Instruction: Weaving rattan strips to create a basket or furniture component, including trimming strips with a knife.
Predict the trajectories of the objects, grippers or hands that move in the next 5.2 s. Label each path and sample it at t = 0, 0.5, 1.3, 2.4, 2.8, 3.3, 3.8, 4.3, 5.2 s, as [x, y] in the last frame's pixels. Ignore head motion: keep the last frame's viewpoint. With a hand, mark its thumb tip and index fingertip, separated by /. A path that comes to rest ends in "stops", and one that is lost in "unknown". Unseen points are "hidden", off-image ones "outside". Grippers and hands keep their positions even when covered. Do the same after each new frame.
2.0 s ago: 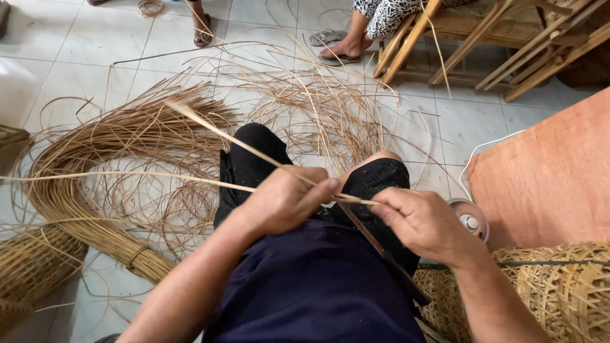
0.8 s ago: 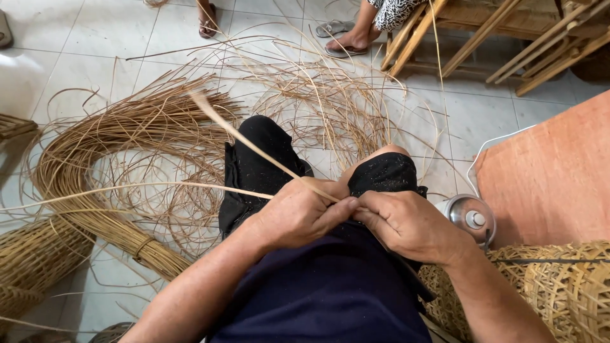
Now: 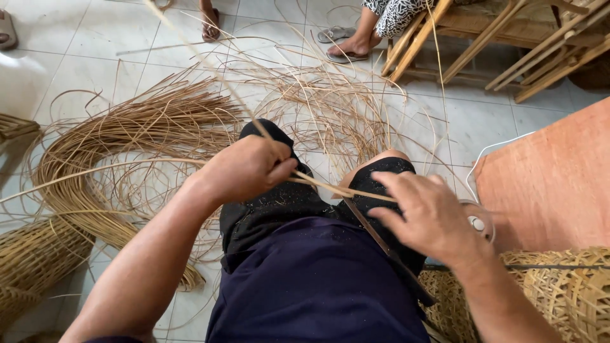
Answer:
long rattan strip: [305, 181] [281, 162] [303, 181] [303, 178] [306, 174] [279, 193] [319, 215] [293, 180] [310, 166]
left hand: [294, 165]/[278, 182] [389, 194]/[365, 166] [297, 152]/[290, 171] [288, 155]/[285, 174] [290, 142]/[282, 165] [169, 113]/[180, 134] [317, 218]/[317, 215] [199, 182]/[205, 188] unknown
right hand: [373, 208]/[375, 172] [372, 185]/[369, 186] [404, 198]/[392, 195] [409, 187]/[396, 197] [378, 206]/[370, 200] [400, 213]/[386, 227] [329, 224]/[336, 238] [393, 191]/[384, 195] [461, 187]/[460, 194]

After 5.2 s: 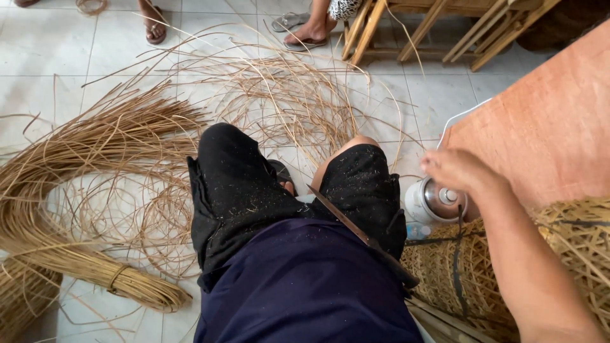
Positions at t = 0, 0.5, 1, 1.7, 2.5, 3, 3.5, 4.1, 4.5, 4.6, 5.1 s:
long rattan strip: [270, 166] [279, 157] [278, 155] [306, 166] [293, 158] [302, 167] [212, 232] [264, 135] [290, 159] [296, 164] [295, 177]
black-handled knife: [366, 238] [366, 238] [366, 238] [346, 227] [343, 211] [316, 199] [318, 190] [327, 213] [346, 245] stops
right hand: [424, 165]/[425, 171] [423, 183]/[429, 155] [390, 217]/[386, 202] [360, 248]/[357, 225] [361, 231]/[336, 214] [330, 218]/[312, 199] [329, 211]/[308, 199] [346, 233]/[336, 217] [339, 225]/[329, 201] [327, 207]/[317, 178] [310, 178]/[300, 195]

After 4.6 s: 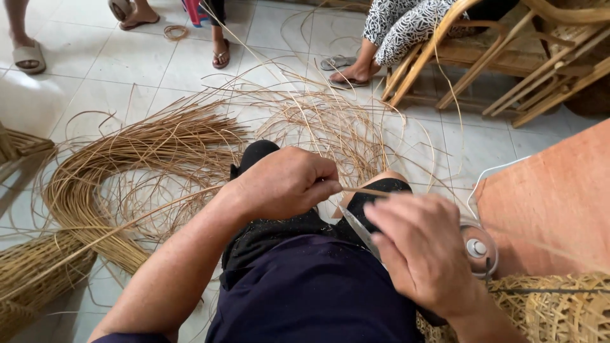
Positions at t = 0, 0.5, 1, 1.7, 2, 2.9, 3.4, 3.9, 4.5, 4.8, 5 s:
long rattan strip: [347, 189] [350, 200] [358, 198] [356, 180] [354, 184] [242, 195] stops
left hand: [333, 189]/[326, 191] [341, 199]/[330, 204] [349, 200]/[345, 198] [347, 186]/[351, 187] [347, 189]/[350, 192] [348, 197]/[348, 196] [347, 204]/[344, 204] [344, 210]/[339, 209] stops
right hand: [369, 234]/[366, 205] [364, 203]/[350, 217] [375, 200]/[360, 209] [363, 176]/[366, 167] [364, 182]/[360, 176] [359, 190]/[344, 181] [356, 200]/[341, 191] [356, 205]/[340, 198] [366, 202]/[345, 198] [353, 202]/[350, 201] [354, 206]/[354, 205]

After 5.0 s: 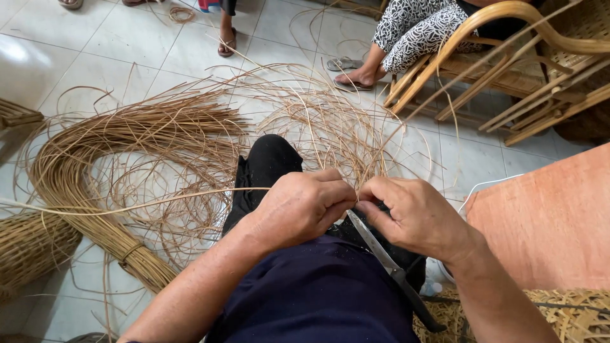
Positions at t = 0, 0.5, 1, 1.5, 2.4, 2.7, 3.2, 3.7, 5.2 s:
long rattan strip: [253, 189] [254, 195] [191, 192] [229, 195] [258, 181] [257, 181] [260, 180] [259, 183] [241, 180]
left hand: [349, 205]/[345, 204] [352, 226]/[346, 225] [291, 194]/[290, 200] [357, 216]/[352, 213] [351, 231]/[346, 210] [348, 222]/[345, 211] [336, 210]/[341, 223] [344, 208]/[339, 218] [332, 151]/[334, 172]
right hand: [362, 203]/[362, 202] [361, 218]/[374, 229] [453, 200]/[468, 221] [372, 212]/[359, 212] [356, 217]/[350, 228] [348, 218]/[343, 230] [346, 220]/[342, 233] [348, 215]/[346, 229] [389, 196]/[376, 211]

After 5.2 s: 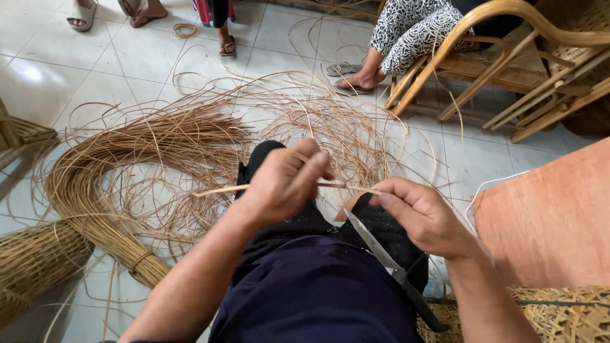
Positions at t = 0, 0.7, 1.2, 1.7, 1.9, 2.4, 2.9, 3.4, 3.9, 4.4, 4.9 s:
long rattan strip: [238, 188] [265, 168] [235, 169] [251, 152] [259, 165] [231, 167] [232, 170] [250, 183] [282, 176] [233, 163] [310, 182]
left hand: [325, 156]/[329, 176] [380, 196]/[362, 183] [315, 142]/[319, 160] [357, 164]/[332, 150] [377, 159]/[358, 166] [318, 138]/[318, 163] [322, 147]/[311, 164] [350, 167]/[337, 180] [272, 157]/[261, 178] [333, 182]/[305, 172] [307, 172]/[295, 192]
right hand: [386, 197]/[373, 213] [372, 192]/[363, 207] [398, 184]/[381, 197] [370, 167]/[366, 166] [369, 164]/[364, 177] [371, 177]/[364, 184] [356, 182]/[350, 168] [347, 182]/[351, 190] [382, 179]/[376, 180] [345, 185]/[350, 189] [362, 187]/[365, 199]

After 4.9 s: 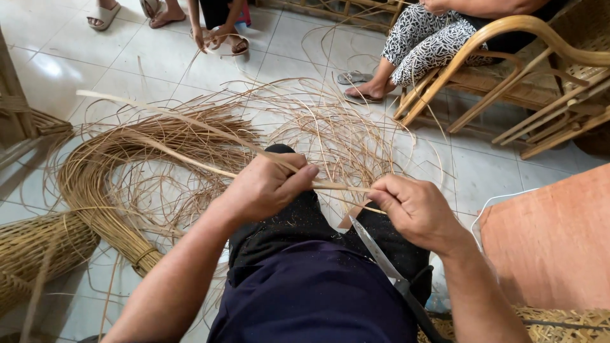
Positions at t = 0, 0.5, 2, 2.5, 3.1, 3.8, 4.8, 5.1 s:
long rattan strip: [319, 187] [302, 197] [282, 170] [277, 170] [317, 194] [306, 202] [351, 196] [349, 179]
left hand: [318, 176]/[305, 195] [296, 161]/[287, 190] [351, 183]/[352, 188] [349, 186]/[344, 191] [311, 163]/[299, 167] [214, 120]/[207, 135] [341, 203]/[351, 197] [336, 185]/[341, 187]
right hand: [370, 194]/[372, 205] [355, 201]/[354, 191] [374, 205]/[352, 194] [370, 200]/[345, 190] [367, 222]/[354, 195] [386, 221]/[375, 228] [401, 217]/[408, 194] [403, 309]/[396, 273]

